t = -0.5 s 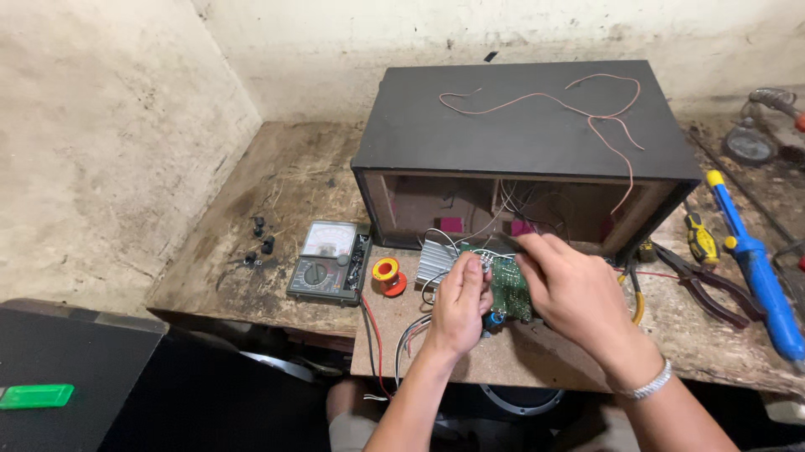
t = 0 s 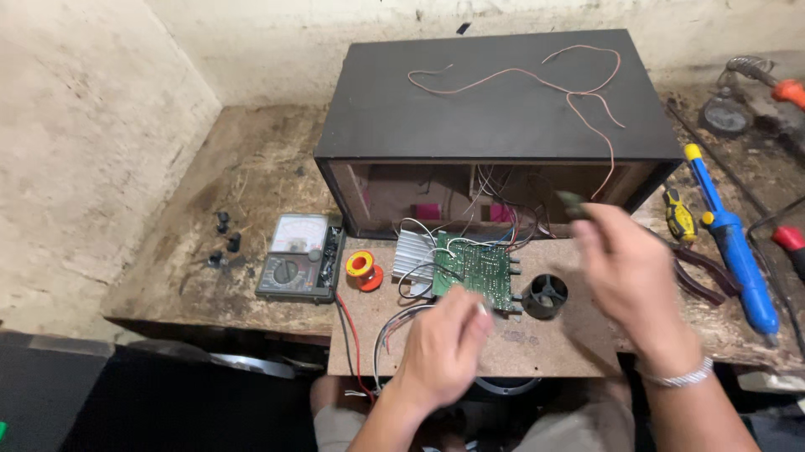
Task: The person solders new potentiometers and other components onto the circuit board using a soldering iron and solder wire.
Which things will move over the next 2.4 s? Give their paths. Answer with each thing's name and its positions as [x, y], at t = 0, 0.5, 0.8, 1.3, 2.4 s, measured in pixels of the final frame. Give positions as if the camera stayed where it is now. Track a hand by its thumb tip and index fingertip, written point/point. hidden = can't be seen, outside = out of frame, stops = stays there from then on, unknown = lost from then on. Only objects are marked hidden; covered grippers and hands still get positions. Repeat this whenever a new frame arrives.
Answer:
small metal potentiometer: [482, 310] [453, 324] [455, 324] hidden [504, 125]
orange and black handled cutters: [581, 210] [669, 218] [647, 232] [647, 232] [657, 217]
left hand: [480, 314]/[478, 323] [458, 331]/[447, 318] [463, 333]/[454, 320] [435, 361]/[429, 327] [512, 363]/[490, 291]
right hand: [584, 229]/[581, 210] [652, 236]/[715, 203] [661, 265]/[678, 245] [523, 252]/[518, 251] [652, 237]/[672, 208]

